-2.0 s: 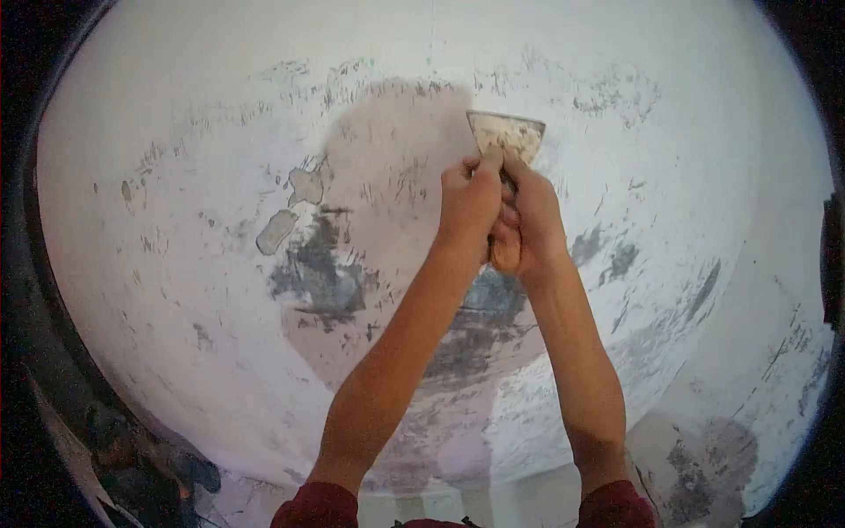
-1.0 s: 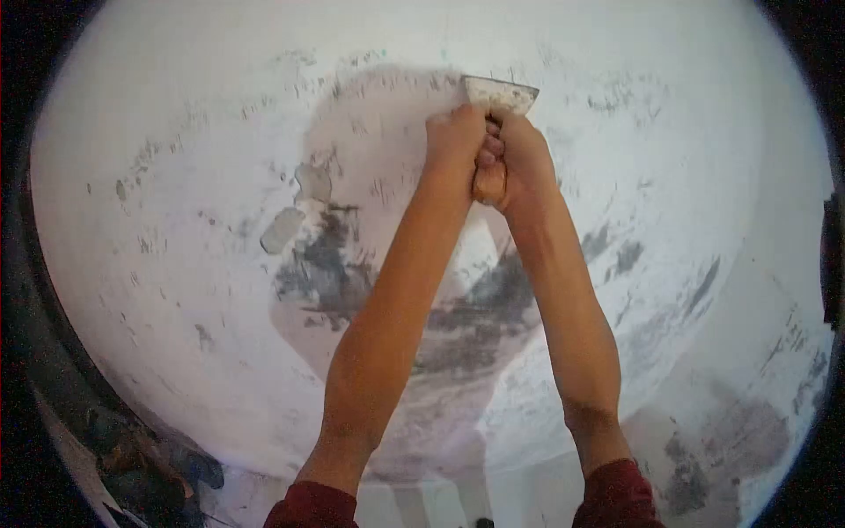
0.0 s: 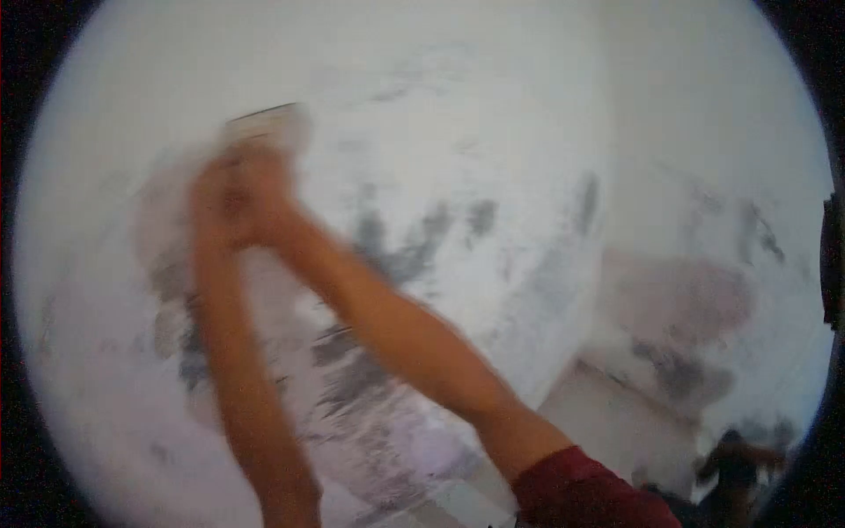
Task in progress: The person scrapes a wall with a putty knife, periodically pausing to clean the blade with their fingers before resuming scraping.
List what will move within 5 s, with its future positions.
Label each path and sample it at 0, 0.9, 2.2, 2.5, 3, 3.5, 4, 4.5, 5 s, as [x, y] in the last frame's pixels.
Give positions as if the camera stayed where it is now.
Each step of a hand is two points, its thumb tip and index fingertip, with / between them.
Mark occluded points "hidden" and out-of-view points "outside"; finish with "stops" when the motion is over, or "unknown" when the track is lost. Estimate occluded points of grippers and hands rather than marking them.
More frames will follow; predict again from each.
metal putty knife with wooden handle: [261, 136] outside hidden hidden outside outside outside outside outside
left hand: [245, 171]/[254, 180] outside unknown
right hand: [216, 203]/[227, 175] outside unknown

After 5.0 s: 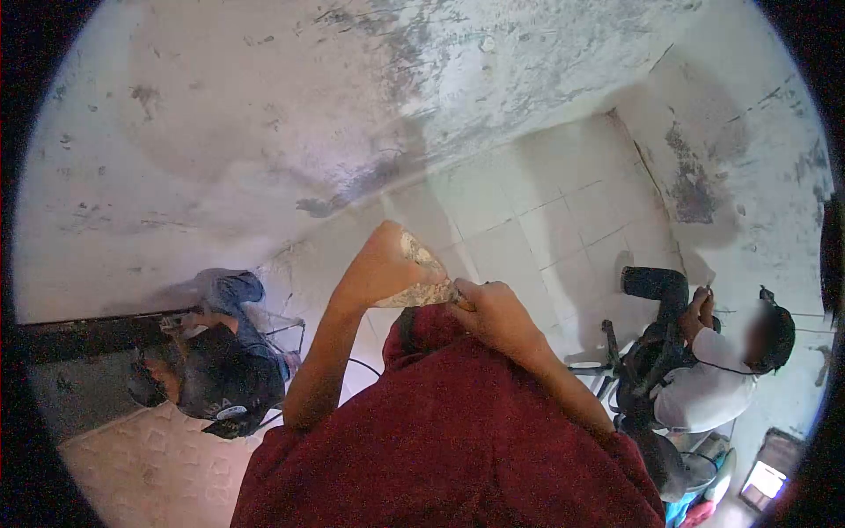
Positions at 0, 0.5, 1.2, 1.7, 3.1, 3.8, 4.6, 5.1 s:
metal putty knife with wooden handle: [428, 285] [453, 320] [486, 326] [403, 285] [271, 80] [129, 8] [144, 9] [220, 52]
left hand: [435, 271]/[426, 265] [461, 309]/[457, 295] [495, 316]/[500, 298] [388, 244]/[400, 236] [258, 82]/[272, 86] [122, 21]/[148, 11] [141, 20]/[169, 7] [212, 64]/[239, 60]
right hand: [450, 306]/[464, 298] [479, 328]/[487, 320] [502, 330]/[497, 320] [418, 297]/[426, 285] [266, 105]/[286, 123] [134, 13]/[131, 34] [149, 20]/[143, 40] [221, 64]/[216, 83]

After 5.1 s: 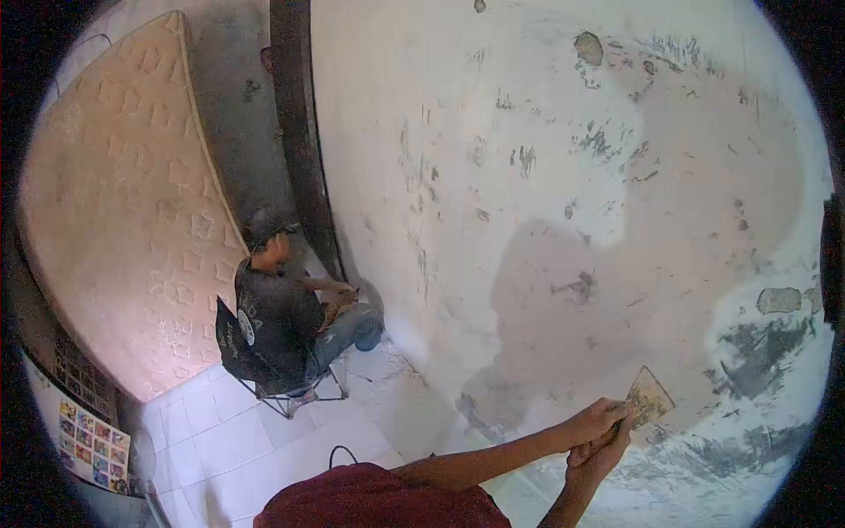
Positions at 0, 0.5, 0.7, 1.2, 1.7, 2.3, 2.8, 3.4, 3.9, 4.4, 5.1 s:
metal putty knife with wooden handle: [640, 407] [630, 392] [666, 340] [742, 178] [750, 111] [748, 108] [749, 108] [750, 111] [751, 102] [746, 96] [735, 75]
left hand: [630, 405]/[630, 420] [614, 393]/[620, 399] [649, 346]/[654, 365] [734, 187]/[731, 217] [745, 120]/[744, 154] [744, 113]/[744, 141] [744, 107]/[742, 135] [741, 107]/[739, 136] [746, 100]/[738, 123] [740, 93]/[736, 118] [721, 70]/[719, 98]
right hand: [630, 417]/[612, 422] [620, 408]/[601, 411] [650, 367]/[627, 371] [743, 202]/[713, 218] [749, 125]/[731, 136] [747, 115]/[731, 130] [741, 117]/[728, 132] [744, 117]/[730, 137] [740, 106]/[732, 123] [738, 98]/[732, 123] [721, 74]/[714, 98]

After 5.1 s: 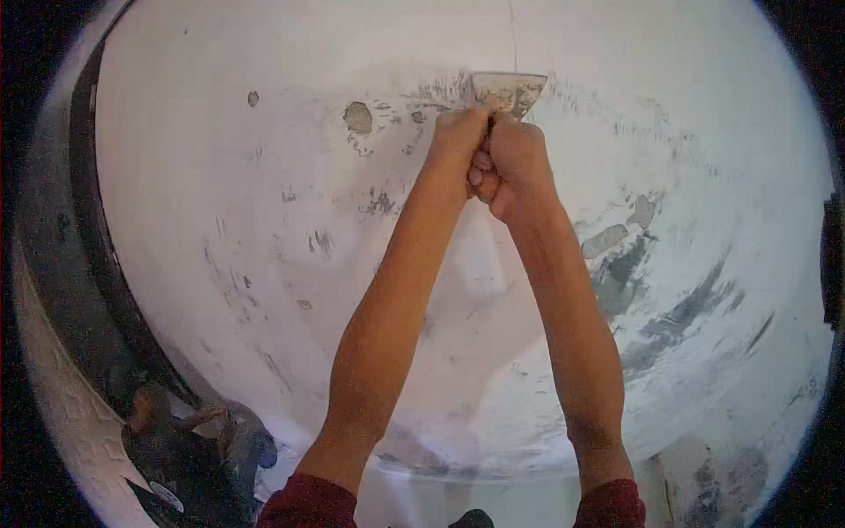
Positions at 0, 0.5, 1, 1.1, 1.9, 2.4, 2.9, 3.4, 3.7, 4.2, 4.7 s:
metal putty knife with wooden handle: [506, 102] [512, 142] hidden hidden hidden outside outside outside outside outside outside
left hand: [492, 99]/[491, 127] [488, 163]/[491, 174] outside outside outside outside outside outside outside outside outside
right hand: [491, 107]/[486, 134] [487, 165]/[464, 171] outside outside outside outside outside outside outside outside outside

